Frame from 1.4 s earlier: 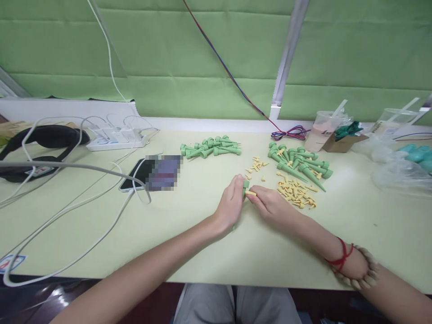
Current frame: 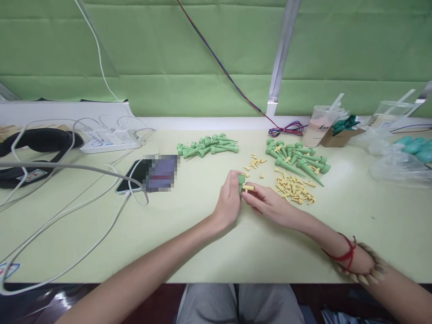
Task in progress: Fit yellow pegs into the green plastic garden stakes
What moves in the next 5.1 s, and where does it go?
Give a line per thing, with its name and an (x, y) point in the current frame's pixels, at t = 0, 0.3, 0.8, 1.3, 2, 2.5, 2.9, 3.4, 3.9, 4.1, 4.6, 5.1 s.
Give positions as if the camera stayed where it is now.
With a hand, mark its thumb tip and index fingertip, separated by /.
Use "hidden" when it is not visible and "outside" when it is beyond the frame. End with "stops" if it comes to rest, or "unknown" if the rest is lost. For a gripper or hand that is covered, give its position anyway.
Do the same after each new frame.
green plastic garden stake: (241, 184) (232, 188) (231, 187) (231, 188) (232, 188) (237, 180) stops
yellow T-shaped peg: (248, 188) (238, 181) (238, 180) (239, 181) (238, 182) (242, 185) (243, 188) (243, 186) (242, 184) (241, 183) (242, 184) (243, 188)
small yellow pin: (261, 176) (260, 177) (258, 177) (256, 170) (246, 181) (247, 185) (247, 190) (248, 187) (248, 186) (247, 185) (247, 185) (247, 190)
left hand: (235, 172)/(245, 182) (227, 166)/(237, 185) (226, 165)/(237, 181) (232, 169)/(232, 192) (228, 166)/(236, 183) (232, 169)/(240, 179) (239, 174)/(241, 178) (235, 169)/(241, 179) (233, 169)/(241, 178) (233, 168)/(241, 178) (232, 167)/(241, 178) (238, 171)/(242, 179)
right hand: (243, 194)/(249, 203) (254, 180)/(255, 169) (262, 179)/(259, 183) (258, 169)/(250, 170) (251, 183)/(243, 177) (247, 188)/(245, 186) (247, 184)/(248, 195) (247, 187)/(246, 191) (246, 188)/(246, 189) (247, 184)/(244, 191) (248, 187)/(246, 184) (247, 188)/(246, 194)

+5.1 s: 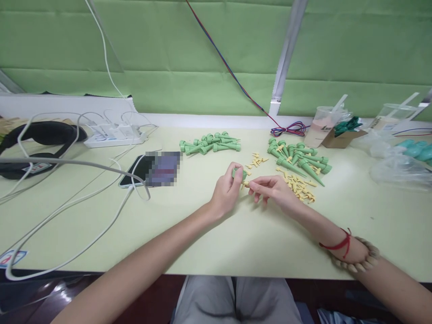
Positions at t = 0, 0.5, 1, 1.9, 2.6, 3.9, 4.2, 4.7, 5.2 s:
left hand: (240, 168)/(244, 175) (236, 164)/(243, 178) (240, 168)/(245, 179) (240, 165)/(244, 179) (247, 180)/(246, 178) (235, 172)/(244, 189) (245, 178)/(241, 173) (237, 164)/(243, 176) (243, 176)/(244, 174)
right hand: (249, 184)/(247, 191) (250, 186)/(248, 184) (249, 187)/(246, 187) (251, 187)/(247, 186) (248, 191)/(258, 204) (252, 186)/(250, 192) (251, 181)/(254, 194) (251, 185)/(252, 186) (251, 188)/(256, 197)

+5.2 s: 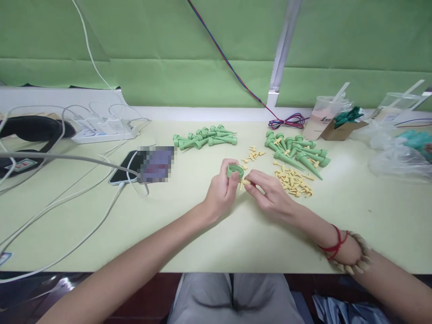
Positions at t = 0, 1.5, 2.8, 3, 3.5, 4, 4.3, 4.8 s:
green plastic garden stake: (235, 173) (241, 174) (291, 156) hidden hidden hidden hidden hidden
left hand: (237, 172)/(238, 169) (244, 168)/(247, 172) (226, 165)/(229, 163) (192, 153)/(190, 143) (191, 159)/(192, 155) (197, 155)/(194, 166) (200, 162)/(199, 158) (208, 164)/(205, 156)
right hand: (245, 184)/(251, 193) (242, 188)/(245, 193) (291, 159)/(293, 160) (283, 154)/(283, 149) (264, 162)/(260, 158) (264, 169)/(264, 170) (261, 171)/(260, 171) (259, 173)/(260, 168)

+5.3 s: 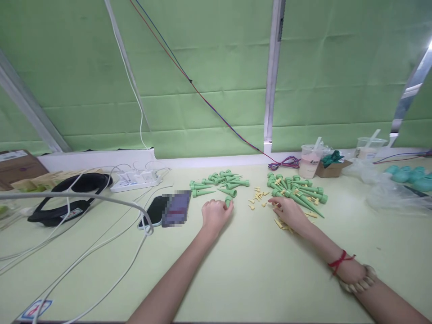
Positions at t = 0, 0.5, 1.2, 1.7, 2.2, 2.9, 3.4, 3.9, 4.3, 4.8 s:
green plastic garden stake: (227, 203) (240, 205) (247, 208) (245, 206) (244, 206) (245, 206) (244, 205) (244, 204) (254, 215) (257, 220)
left hand: (230, 201)/(226, 212) (239, 209)/(242, 205) (256, 208)/(242, 196) (254, 206)/(239, 196) (252, 205)/(238, 196) (252, 205)/(239, 196) (252, 205)/(239, 195) (251, 204)/(237, 194) (262, 214)/(251, 202) (265, 219)/(254, 206)
right hand: (276, 208)/(269, 202) (276, 200)/(274, 195) (278, 200)/(281, 196) (287, 198)/(295, 202) unknown

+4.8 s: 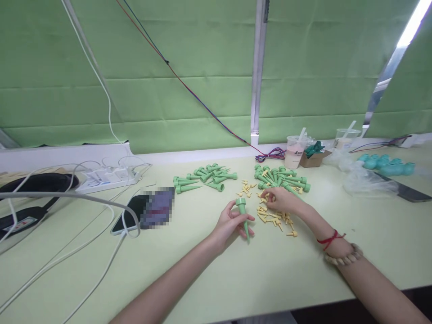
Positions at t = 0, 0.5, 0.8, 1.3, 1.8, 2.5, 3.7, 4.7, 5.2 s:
green plastic garden stake: (244, 215) (242, 214) (242, 214) (237, 205) (238, 204) (237, 204) (236, 203) (237, 206) (238, 210)
yellow T-shaped peg: hidden hidden (257, 205) (249, 190) (249, 194) (251, 187) (245, 200) (243, 199) (245, 208)
left hand: (252, 214)/(241, 201) (250, 212)/(242, 201) (248, 212)/(241, 201) (244, 205)/(234, 192) (243, 205)/(233, 190) (243, 205)/(232, 192) (244, 205)/(236, 188) (244, 206)/(236, 188) (244, 213)/(243, 195)
right hand: (270, 204)/(263, 200) (258, 200)/(254, 198) (259, 206)/(259, 206) (252, 191)/(247, 191) (248, 196)/(246, 192) (253, 189)/(249, 186) (248, 200)/(246, 199) (248, 200)/(243, 199) (244, 209)/(252, 217)

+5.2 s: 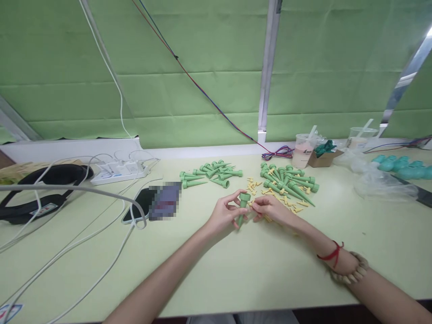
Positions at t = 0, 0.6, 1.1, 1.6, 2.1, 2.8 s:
left hand: (249, 210)/(248, 191) (245, 202)/(243, 190) (249, 207)/(247, 190) (244, 201)/(238, 190) (249, 206)/(244, 190) (247, 202)/(247, 195)
right hand: (249, 205)/(257, 214) (254, 202)/(248, 202) (250, 195)/(258, 215) (250, 206)/(247, 202) (250, 197)/(254, 210) (254, 198)/(251, 201)

